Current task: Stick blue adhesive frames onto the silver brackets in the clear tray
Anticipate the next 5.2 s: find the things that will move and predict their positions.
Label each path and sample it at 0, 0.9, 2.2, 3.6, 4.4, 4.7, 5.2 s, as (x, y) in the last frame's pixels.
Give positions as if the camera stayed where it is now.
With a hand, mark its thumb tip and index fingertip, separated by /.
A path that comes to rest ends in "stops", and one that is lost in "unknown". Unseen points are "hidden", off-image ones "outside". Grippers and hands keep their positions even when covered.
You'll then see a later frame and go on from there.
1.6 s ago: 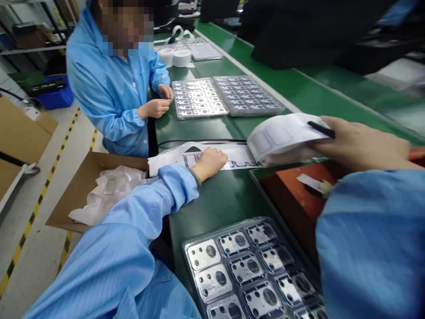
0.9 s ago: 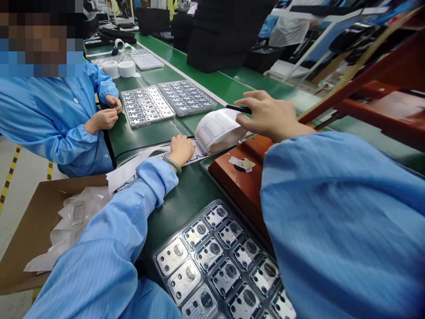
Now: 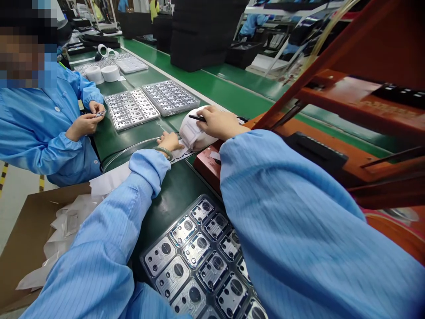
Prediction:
black tweezers: (197, 118) (202, 111) (200, 115) (193, 172) outside outside outside
left hand: (184, 148)/(175, 139) (183, 139)/(178, 138) (181, 142)/(182, 144) unknown
right hand: (197, 123)/(197, 115) (194, 121)/(202, 110) (189, 120)/(202, 110) (186, 162)/(200, 169) outside outside outside

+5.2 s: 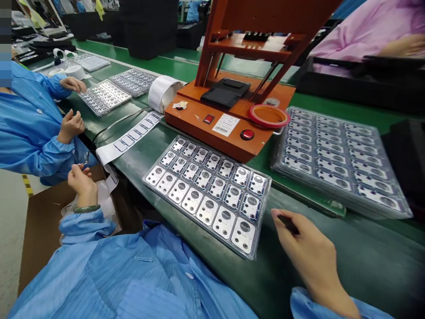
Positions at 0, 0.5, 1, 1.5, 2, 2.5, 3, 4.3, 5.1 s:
blue adhesive frame: (81, 159) (89, 154) (87, 156) (78, 151) (102, 150) (163, 155) (193, 176) (215, 184) (205, 184)
blue adhesive frame: hidden hidden hidden hidden hidden hidden (187, 169) (188, 189) (191, 177)
left hand: (75, 167)/(80, 168) (85, 161)/(92, 164) (82, 162)/(88, 164) (76, 158)/(82, 161) (85, 155)/(87, 160) (154, 162)/(158, 167) (177, 180)/(183, 187) (183, 183)/(190, 185) (183, 183)/(191, 183)
right hand: (272, 215)/(272, 214) (280, 214)/(284, 218) (279, 213)/(284, 218) (282, 213)/(284, 220) (280, 212)/(280, 218) (212, 200)/(216, 192) (195, 195)/(196, 193) (222, 177)/(219, 179) (216, 179)/(211, 179)

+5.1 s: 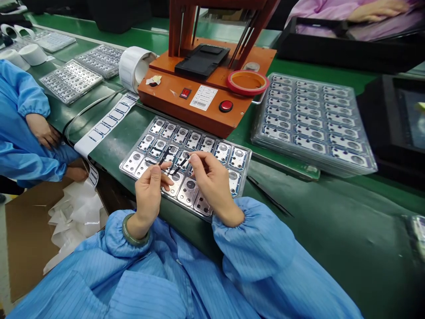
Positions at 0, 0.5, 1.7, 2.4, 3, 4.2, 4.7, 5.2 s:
blue adhesive frame: (183, 163) (182, 166) (193, 160) (199, 148) (188, 158) (232, 191) (235, 204) (227, 210)
blue adhesive frame: (166, 158) hidden (170, 157) (167, 157) (171, 161) (203, 166) (215, 174) (215, 188)
left hand: (157, 165)/(168, 164) (164, 169)/(177, 167) (163, 163)/(164, 158) (165, 165)/(165, 161) (179, 177)/(179, 173) (211, 188)/(213, 184) (220, 203)/(219, 204) (217, 212)/(216, 214)
right hand: (193, 156)/(189, 158) (185, 170)/(180, 165) (187, 166)/(189, 172) (193, 158)/(198, 161) (185, 163)/(188, 154) (236, 202)/(237, 209) (235, 214)/(237, 222) (228, 219)/(235, 230)

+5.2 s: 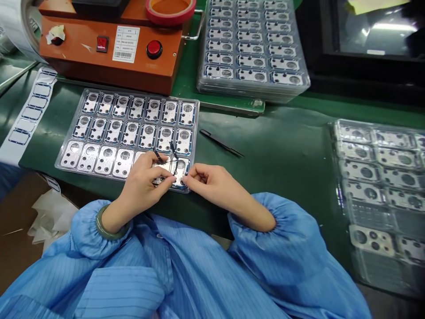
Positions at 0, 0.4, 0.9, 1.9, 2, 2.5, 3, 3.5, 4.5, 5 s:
blue adhesive frame: (165, 152) (165, 154) (166, 155) (167, 155) (167, 155) (167, 153) (166, 153) (157, 157) (153, 148) (153, 149)
left hand: (172, 176)/(172, 177) (173, 177)/(173, 179) (173, 178)/(173, 179) (173, 178)/(173, 179) (173, 178)/(173, 178) (172, 179)/(171, 178) (171, 179)/(170, 178) (167, 177)/(163, 171) (169, 175)/(168, 176) (167, 174)/(170, 172)

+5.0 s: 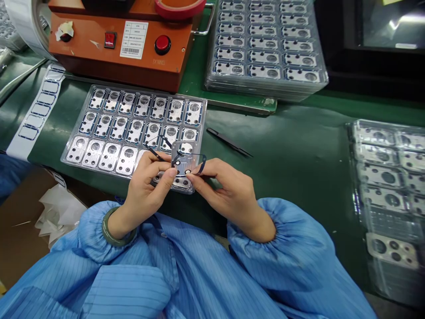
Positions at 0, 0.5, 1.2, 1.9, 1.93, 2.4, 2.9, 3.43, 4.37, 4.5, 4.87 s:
blue adhesive frame: (189, 164) (181, 162) (179, 166) (175, 170) (174, 170) (173, 168) (174, 168) (165, 168) (164, 175) stops
blue adhesive frame: (159, 146) (158, 145) (161, 147) (165, 152) (165, 152) (165, 148) (170, 148) (157, 146) (122, 136) (130, 140) (140, 146)
silver bracket: (185, 167) (180, 166) (178, 169) (175, 172) (174, 172) (173, 170) (175, 171) (167, 170) (164, 176) stops
left hand: (173, 172)/(175, 171) (171, 166)/(173, 171) (169, 166)/(174, 172) (167, 173)/(182, 171) (167, 174)/(182, 171) (167, 170)/(181, 169) (169, 168)/(178, 168) (154, 166)/(169, 168) (129, 160)/(146, 151) (149, 168)/(154, 165) (159, 170)/(157, 177)
right hand: (191, 177)/(195, 180) (186, 180)/(187, 179) (182, 182)/(184, 183) (181, 183)/(186, 183) (180, 183)/(186, 183) (181, 182)/(185, 181) (182, 188)/(188, 173) (185, 180)/(183, 179) (173, 182)/(180, 190) (174, 181)/(180, 190) (172, 182)/(176, 178)

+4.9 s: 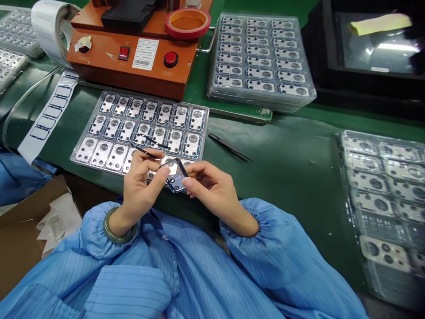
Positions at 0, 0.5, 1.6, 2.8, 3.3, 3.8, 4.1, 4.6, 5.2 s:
blue adhesive frame: (174, 175) (178, 178) (177, 185) (166, 157) (170, 165) (184, 165) (190, 166) (186, 171) (189, 180)
blue adhesive frame: (150, 146) (156, 150) (161, 151) (146, 137) (152, 144) (149, 138) (142, 139) (157, 147) (181, 167)
silver bracket: (174, 176) (179, 180) (178, 187) (166, 158) (170, 166) (184, 166) (190, 166) (186, 173) (188, 179)
left hand: (167, 169)/(164, 176) (172, 173)/(167, 180) (173, 175)/(176, 176) (164, 152)/(156, 160) (172, 158)/(160, 164) (158, 153)/(159, 149) (147, 151)/(137, 136) (157, 158)/(136, 129) (172, 174)/(167, 140)
right hand: (180, 180)/(182, 177) (184, 177)/(186, 179) (179, 183)/(184, 189) unknown

